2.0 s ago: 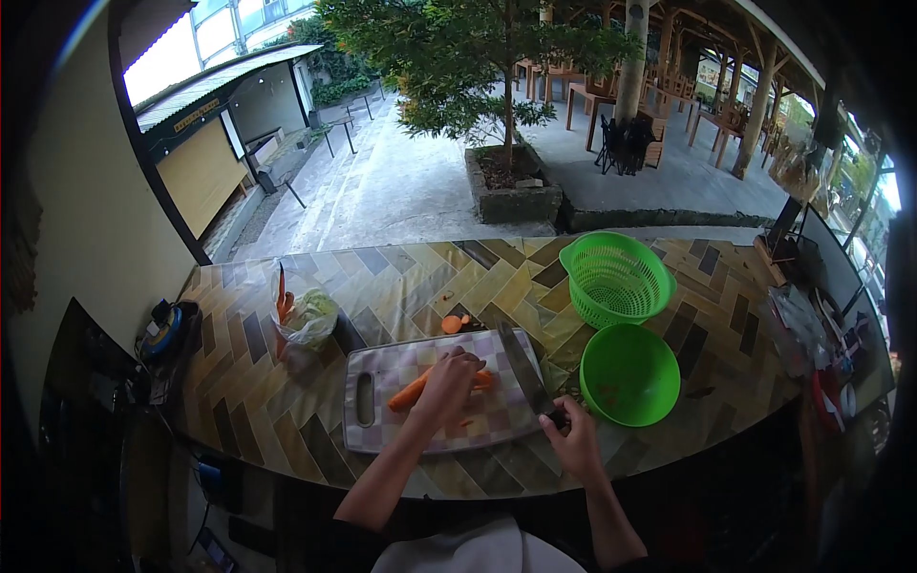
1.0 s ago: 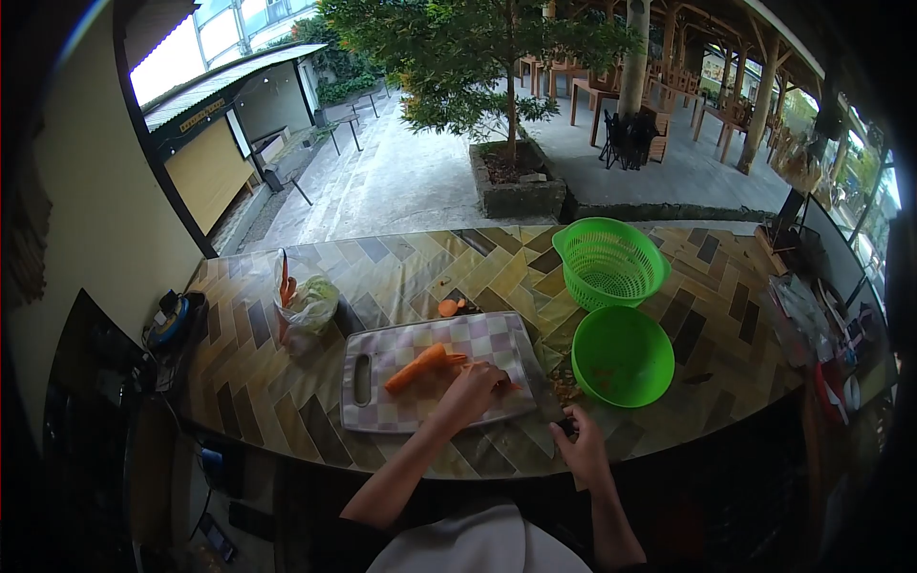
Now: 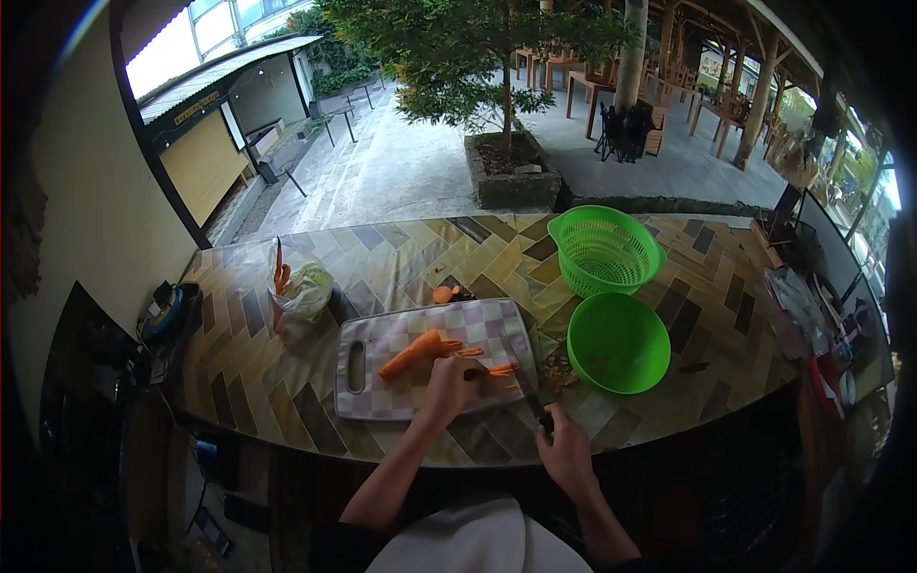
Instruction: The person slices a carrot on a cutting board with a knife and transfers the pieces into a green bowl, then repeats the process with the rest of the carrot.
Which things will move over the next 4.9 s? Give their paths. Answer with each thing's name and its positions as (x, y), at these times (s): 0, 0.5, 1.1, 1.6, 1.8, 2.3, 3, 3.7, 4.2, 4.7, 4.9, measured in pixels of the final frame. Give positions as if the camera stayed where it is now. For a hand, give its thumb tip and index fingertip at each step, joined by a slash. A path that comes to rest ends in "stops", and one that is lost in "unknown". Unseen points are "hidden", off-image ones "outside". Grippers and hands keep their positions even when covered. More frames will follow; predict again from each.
left hand: (480, 378)/(484, 368) (491, 388)/(492, 379) (496, 382)/(494, 372) (500, 379)/(504, 371) (498, 380)/(503, 372) (477, 382)/(485, 362) (483, 380)/(487, 371) (496, 390)/(496, 384) (495, 379)/(494, 370) (498, 380)/(501, 359) (494, 378)/(501, 365)

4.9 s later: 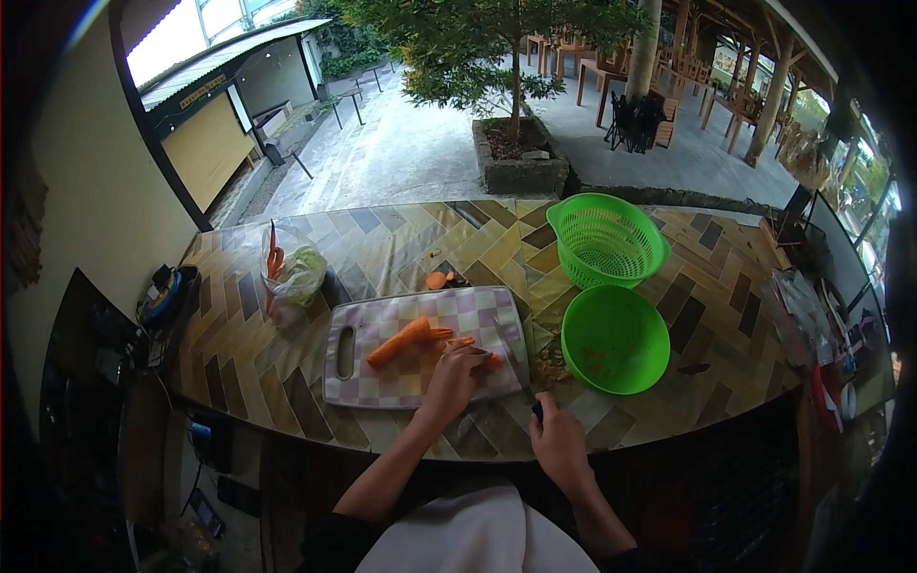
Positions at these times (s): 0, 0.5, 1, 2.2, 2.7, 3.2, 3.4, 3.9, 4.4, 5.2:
kitchen knife: (523, 375) (512, 377) (511, 377) (515, 397) (522, 393) (511, 392) (507, 386) (519, 402) (513, 396) (510, 389)
right hand: (533, 418)/(540, 401) (526, 417)/(531, 399) (523, 414)/(529, 397) (527, 439)/(538, 425) (537, 439)/(548, 433) (523, 433)/(533, 425) (518, 426)/(529, 419) (537, 446)/(549, 440) (527, 439)/(538, 432) (524, 437)/(534, 429)

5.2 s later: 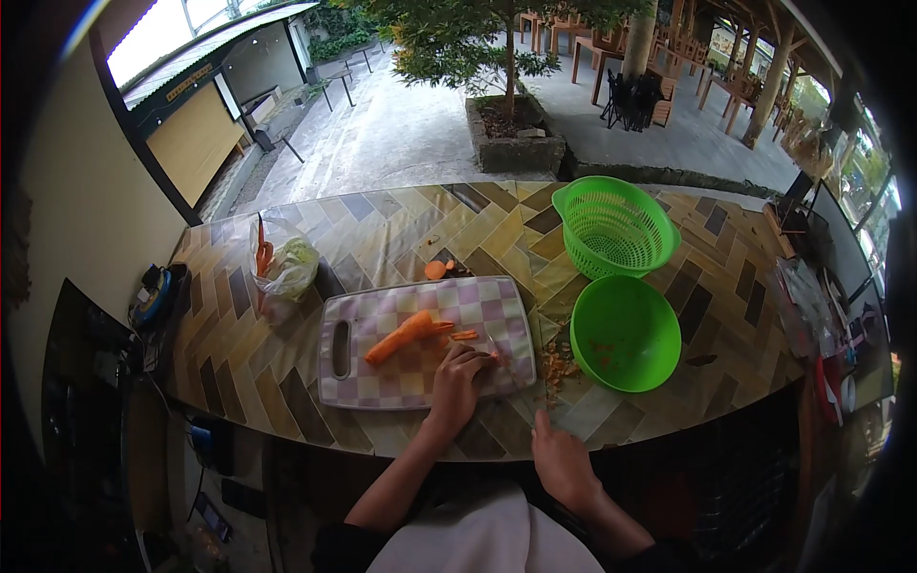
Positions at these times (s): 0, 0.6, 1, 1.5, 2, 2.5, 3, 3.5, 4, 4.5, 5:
left hand: (485, 373)/(494, 360) (483, 368)/(490, 356) (479, 367)/(489, 353) (479, 366)/(487, 353) (474, 365)/(483, 354) (475, 360)/(483, 351) (479, 363)/(485, 354) (474, 371)/(487, 357) (470, 362)/(481, 351) (472, 364)/(481, 352) (481, 368)/(486, 358)
right hand: (533, 437)/(543, 428) (530, 434)/(541, 425) (529, 436)/(540, 426) (533, 436)/(544, 427) (526, 425)/(537, 408) (525, 428)/(536, 415) (523, 432)/(533, 418) (526, 430)/(537, 418) (522, 429)/(534, 417) (519, 433)/(530, 424) (515, 425)/(527, 412)

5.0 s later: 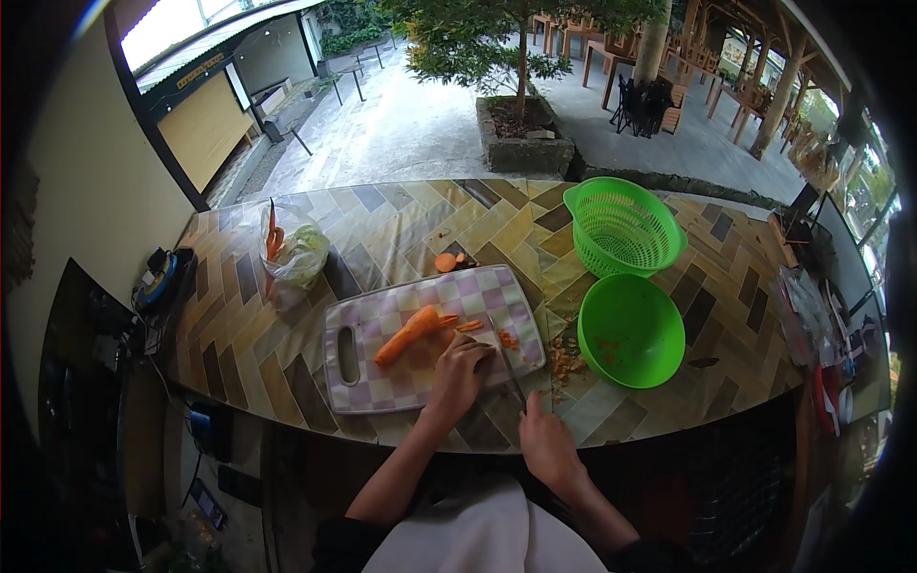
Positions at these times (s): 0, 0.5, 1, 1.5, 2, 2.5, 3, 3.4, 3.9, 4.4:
kitchen knife: (510, 372) (516, 370) (511, 373) (506, 370) (514, 359) (515, 367) (537, 375) (552, 386) (549, 372) (537, 356)
left hand: (489, 361)/(494, 350) (483, 348)/(492, 340) (479, 348)/(487, 340) (484, 347)/(480, 334) (487, 344)/(483, 335) (502, 343)/(482, 312) (518, 334)/(503, 304) (515, 312)/(508, 305) (485, 350)/(490, 326) (491, 342)/(498, 330)
right hand: (521, 418)/(533, 406) (528, 412)/(541, 402) (520, 415)/(533, 404) (516, 416)/(527, 405) (526, 404)/(537, 394) (530, 413)/(542, 401) (556, 425)/(569, 414) (572, 437)/(583, 427) (565, 402)/(559, 415) (558, 387)/(558, 403)

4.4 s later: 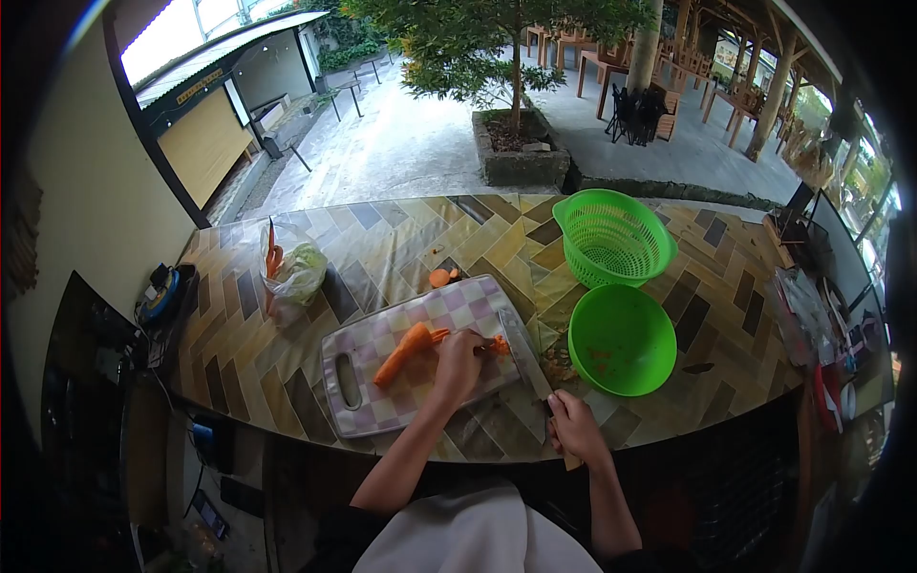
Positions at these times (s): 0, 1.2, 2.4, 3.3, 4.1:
kitchen knife: (529, 367) (573, 358) (640, 373) (541, 379) (525, 345)
bunch of cut carrot pieces: (496, 345) (559, 317) hidden (599, 363) (599, 363)
left hand: (484, 354)/(491, 343) (557, 314)/(560, 306) (606, 364)/(614, 359) (503, 376)/(483, 351) (482, 406)/(481, 361)
right hand: (550, 397)/(550, 413) (593, 390)/(576, 404) (645, 421)/(642, 433) (556, 417)/(559, 420) (521, 385)/(533, 383)

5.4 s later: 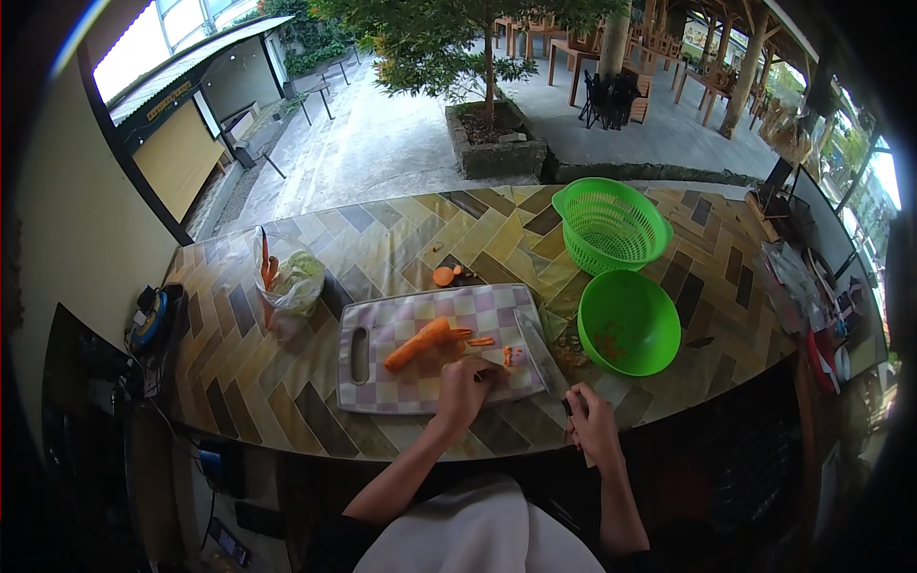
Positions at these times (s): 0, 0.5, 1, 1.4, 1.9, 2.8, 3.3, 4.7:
kitchen knife: (546, 367) (537, 390) (537, 392) (588, 374) (649, 348) (648, 359) (628, 355) (557, 390)
small bunch of diced carrot: (509, 357) (504, 356) (506, 361) (571, 332) (641, 314) hidden hidden hidden
left hand: (495, 377)/(500, 366) (490, 372)/(500, 355) (505, 368)/(517, 357) (559, 332)/(569, 323) (621, 316)/(610, 313) (621, 313)/(617, 302) (598, 307)/(594, 299) (495, 366)/(506, 359)
right hand: (567, 394)/(567, 400) (566, 412)/(564, 417) (565, 416)/(560, 425) (613, 404)/(602, 410) (660, 397)/(668, 393) (660, 400)/(660, 401) (644, 401)/(645, 399) (587, 417)/(585, 416)

